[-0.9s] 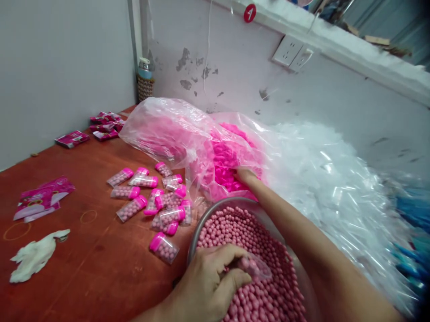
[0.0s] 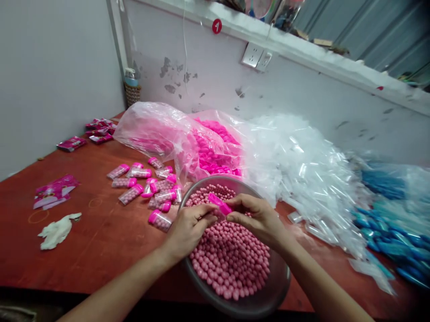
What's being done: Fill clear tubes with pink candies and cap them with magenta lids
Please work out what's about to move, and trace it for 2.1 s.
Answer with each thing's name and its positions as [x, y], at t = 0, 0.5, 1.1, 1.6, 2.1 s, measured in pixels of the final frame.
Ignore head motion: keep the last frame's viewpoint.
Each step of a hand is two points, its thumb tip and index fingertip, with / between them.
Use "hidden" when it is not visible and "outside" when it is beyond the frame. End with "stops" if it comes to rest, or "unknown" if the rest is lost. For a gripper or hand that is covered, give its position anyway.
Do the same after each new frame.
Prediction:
clear candy tube: [214, 213] [214, 220] [218, 219] [213, 213] [168, 186]
magenta lid: [220, 204] [219, 213] [224, 215] [218, 202] [176, 180]
left hand: [215, 216]/[222, 213] [212, 220]/[219, 223] [216, 218]/[224, 218] [211, 208]/[219, 203] [170, 187]/[172, 178]
right hand: [227, 215]/[224, 207] [225, 221]/[228, 223] [229, 219]/[217, 199] [210, 222]/[221, 194] [224, 220]/[226, 199]

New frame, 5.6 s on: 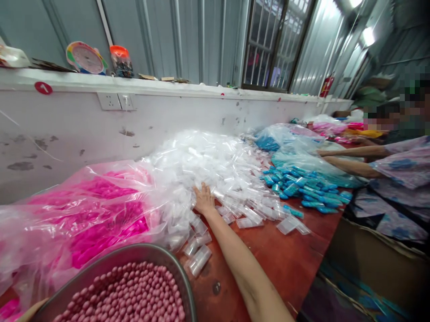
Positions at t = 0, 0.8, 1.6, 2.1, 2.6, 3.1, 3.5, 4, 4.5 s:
bunch of empty clear tubes: hidden [197, 214] outside outside outside outside outside outside outside
right hand: [195, 201]/[194, 188] [188, 229]/[189, 201] outside/[105, 301] outside outside outside [151, 318]/[131, 311] outside outside

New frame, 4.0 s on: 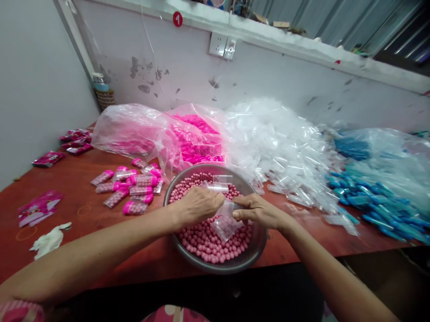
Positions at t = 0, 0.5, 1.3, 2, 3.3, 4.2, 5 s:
left hand: [216, 202]/[216, 205] [229, 210]/[233, 186] [223, 204]/[229, 204] [211, 193]/[212, 185] [228, 216]/[223, 201] [216, 182]/[214, 181] [200, 193]/[205, 187]
right hand: [230, 213]/[233, 217] [237, 210]/[236, 210] [232, 203]/[227, 191] [222, 187]/[220, 185] [225, 210]/[225, 209] [228, 186]/[229, 192] [225, 201]/[218, 199]

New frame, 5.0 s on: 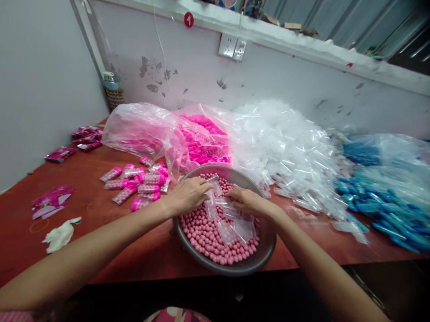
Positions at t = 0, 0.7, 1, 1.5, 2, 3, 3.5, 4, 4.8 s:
bunch of empty clear tubes: [228, 217] [215, 194] stops
clear candy tube: hidden hidden hidden hidden hidden hidden [209, 202] [208, 198] [197, 191]
left hand: [208, 194]/[214, 188] [230, 207]/[229, 197] [213, 197]/[206, 191] [205, 211]/[204, 200] [191, 222]/[197, 213] [199, 213]/[209, 202] [204, 207]/[207, 192] [206, 203]/[214, 203] [200, 194]/[204, 190]
right hand: [232, 203]/[225, 200] [243, 207]/[235, 197] [257, 201]/[251, 193] [248, 216]/[238, 198] [225, 222]/[218, 211] [227, 227]/[222, 234] [213, 210]/[216, 207] [216, 202]/[211, 195] [207, 154]/[206, 154]

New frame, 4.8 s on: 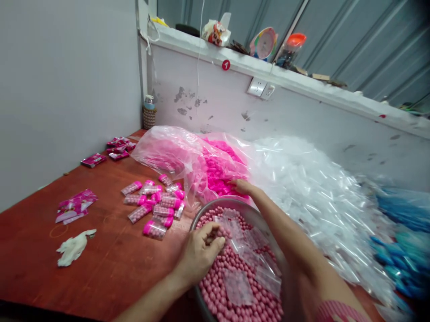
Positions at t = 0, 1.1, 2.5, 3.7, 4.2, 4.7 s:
clear candy tube: [219, 233] [215, 227] [225, 254] [222, 245] [224, 242] [219, 246]
magenta lid: hidden [227, 215] [234, 250] [229, 240] [236, 239] [227, 242]
left hand: [223, 239]/[227, 234] [219, 231]/[221, 223] [227, 255]/[236, 248] [223, 246]/[231, 242] [223, 241]/[229, 233] [220, 242]/[227, 236]
right hand: [226, 184]/[225, 183] [239, 230]/[237, 219] [232, 259]/[241, 261] [229, 251]/[230, 251] [253, 241]/[242, 234] [230, 244]/[225, 236]

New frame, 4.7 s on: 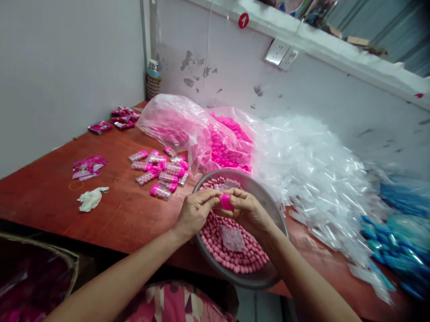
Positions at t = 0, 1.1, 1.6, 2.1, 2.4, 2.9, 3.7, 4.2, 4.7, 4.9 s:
clear candy tube: [219, 205] [158, 198] stops
magenta lid: [226, 202] [152, 191] stops
clear candy tube: hidden [235, 211] [233, 209] [231, 207] [232, 208] [225, 201] [224, 197] [225, 216] [224, 204] [226, 212]
magenta lid: hidden hidden hidden hidden hidden hidden [233, 195] [233, 214] [235, 201] [237, 208]
left hand: [220, 198]/[228, 194] [234, 216]/[238, 212] [213, 197]/[221, 190] [229, 209]/[235, 209] [228, 209]/[236, 212] [225, 202]/[230, 199] [225, 202]/[232, 197] [226, 214]/[234, 209] [222, 201]/[229, 196] [227, 209]/[235, 203]
right hand: [229, 198]/[225, 194] [237, 216]/[236, 206] [222, 222]/[221, 227] [229, 218]/[231, 208] [236, 215]/[232, 210] [237, 167]/[234, 168] [236, 198]/[231, 188] [234, 219]/[233, 218] [255, 208]/[247, 197] [245, 205]/[231, 198]

